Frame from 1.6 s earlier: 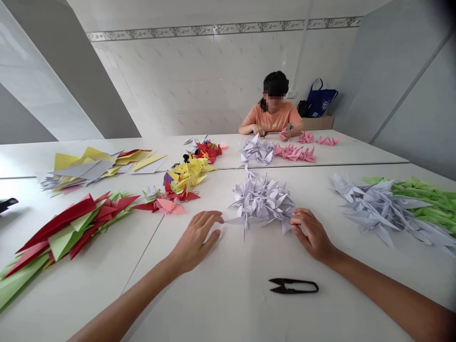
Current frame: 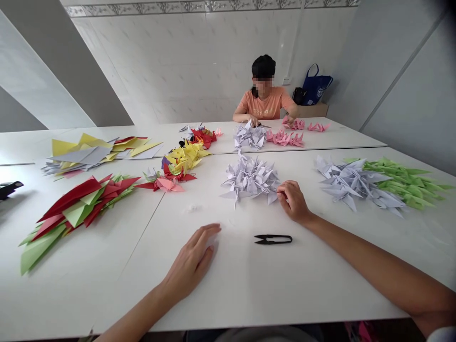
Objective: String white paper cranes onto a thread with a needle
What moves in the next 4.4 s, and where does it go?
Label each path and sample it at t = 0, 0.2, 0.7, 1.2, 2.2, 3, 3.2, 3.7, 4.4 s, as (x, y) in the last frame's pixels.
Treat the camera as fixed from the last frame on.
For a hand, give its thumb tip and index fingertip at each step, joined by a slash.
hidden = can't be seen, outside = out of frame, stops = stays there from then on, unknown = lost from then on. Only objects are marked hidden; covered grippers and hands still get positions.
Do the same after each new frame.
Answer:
needle with white thread: hidden hidden hidden hidden (305, 176) (315, 151) (340, 142) (302, 160) (266, 177)
left hand: (213, 246)/(223, 233) (235, 255)/(240, 227) (283, 294)/(293, 262) (316, 324)/(323, 276) (320, 330)/(343, 281) outside (381, 292)/(394, 297) (233, 173)/(231, 160) (227, 163)/(224, 166)
right hand: (279, 194)/(277, 197) (279, 194)/(278, 197) (283, 190)/(281, 193) (288, 183)/(286, 187) (310, 179)/(309, 184) (321, 151)/(319, 157) (355, 132)/(346, 138) (274, 162)/(269, 157) (271, 182)/(270, 187)

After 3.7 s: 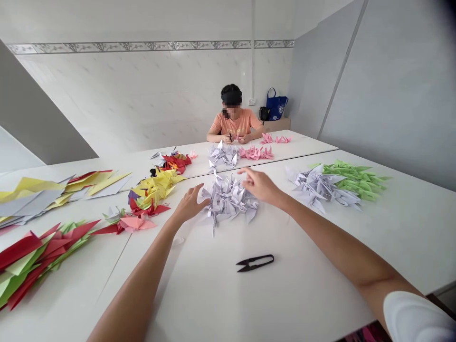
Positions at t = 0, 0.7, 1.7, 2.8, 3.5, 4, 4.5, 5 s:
needle with white thread: (267, 179) (239, 200) (248, 185) hidden (239, 189) (229, 203) (229, 202) hidden
white paper crane: (208, 195) (205, 196) (224, 190) (229, 190) (204, 183) (210, 189) (213, 193) (222, 203)
left hand: (210, 198)/(206, 185) (202, 190)/(200, 192) (213, 187)/(218, 194) (225, 192)/(225, 171) (217, 189)/(218, 178) (223, 192)/(227, 180) (226, 193)/(231, 183) (224, 203)/(232, 186)
right hand: (245, 183)/(240, 179) (244, 204)/(245, 209) (243, 189)/(252, 195) (240, 192)/(250, 192) (244, 187)/(244, 192) (236, 204)/(232, 209) (236, 204)/(233, 210) (232, 201)/(233, 207)

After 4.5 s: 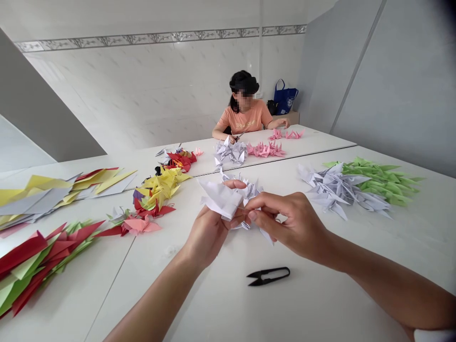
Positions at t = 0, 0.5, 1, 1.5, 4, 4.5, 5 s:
white paper crane: (222, 200) (229, 215) (228, 217) (230, 218) (247, 196) (245, 202) (246, 235)
left hand: (238, 201)/(243, 187) (236, 213)/(246, 194) (235, 217)/(234, 192) (226, 208)/(236, 212) unknown
right hand: (251, 215)/(246, 221) (246, 213)/(247, 218) (253, 221)/(237, 199) (247, 213)/(238, 213) (248, 205)/(243, 191) (249, 205)/(242, 189) (271, 221)/(269, 220)

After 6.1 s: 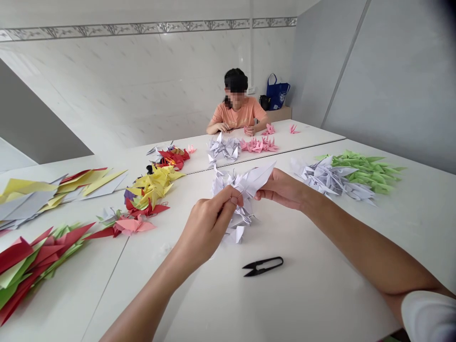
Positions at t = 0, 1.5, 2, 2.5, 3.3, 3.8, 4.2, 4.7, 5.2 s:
needle with white thread: hidden hidden (351, 125) (326, 141) (248, 190) hidden hidden hidden hidden
white paper crane: (236, 229) (236, 229) (283, 234) (334, 239) (325, 257) stops
white paper crane: (253, 182) (249, 196) (252, 223) (307, 233) (306, 239) stops
white paper crane: hidden hidden hidden (235, 203) (232, 191) (227, 186) (230, 188) (230, 190) (228, 191)
left hand: (232, 199)/(239, 209) (234, 201)/(239, 206) (244, 219)/(254, 209) (239, 202)/(242, 208) (220, 187)/(205, 162) (228, 189)/(218, 170) (227, 188)/(215, 167) (225, 186)/(213, 166) (224, 185)/(209, 164)
right hand: (249, 186)/(248, 185) (254, 188)/(256, 193) (365, 104)/(382, 108) (330, 118)/(335, 126) (252, 195)/(260, 198) (244, 200)/(252, 204) stops

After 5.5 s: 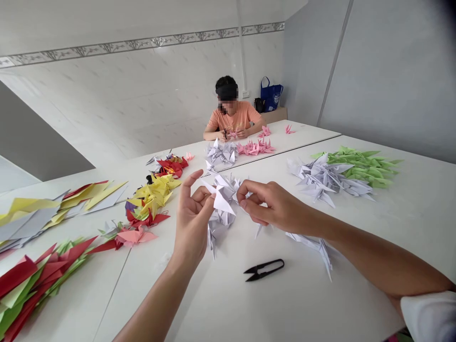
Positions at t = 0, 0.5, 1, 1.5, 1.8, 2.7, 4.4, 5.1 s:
white paper crane: (222, 199) (230, 196) (234, 200) (234, 207) (234, 209) (231, 207) (202, 284) (202, 284)
left hand: (217, 192)/(203, 173) (236, 214)/(215, 176) (231, 217)/(230, 199) (230, 219)/(232, 228) (233, 220)/(229, 231) (208, 214)/(210, 181) unknown
right hand: (239, 206)/(247, 209) (239, 204)/(242, 202) (238, 209)/(247, 209) (241, 207)/(242, 207) (243, 209)/(245, 210) (243, 209)/(232, 200) (259, 213)/(260, 217) (218, 220)/(212, 215)

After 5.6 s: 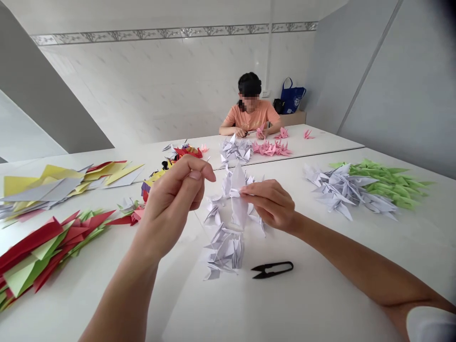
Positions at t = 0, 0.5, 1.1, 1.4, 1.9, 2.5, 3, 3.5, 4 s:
needle with white thread: (212, 172) (226, 178) hidden hidden hidden hidden hidden hidden hidden
white paper crane: (238, 194) (257, 193) (257, 178) (259, 178) (262, 182) (256, 185) (256, 186) (258, 188) (257, 195)
left hand: (198, 172)/(211, 184) (217, 181)/(227, 195) (234, 194)/(245, 202) (233, 193)/(244, 200) (236, 193)/(245, 199) (238, 199)/(250, 162) (239, 197)/(249, 158) (238, 199)/(250, 158) (242, 200)/(252, 189)
right hand: (253, 200)/(242, 200) (271, 190)/(267, 197) (257, 185)/(262, 175) (258, 182)/(263, 174) (263, 182)/(268, 179) (265, 185)/(274, 171) (264, 184)/(271, 173) (265, 186)/(272, 175) (257, 194)/(259, 194)

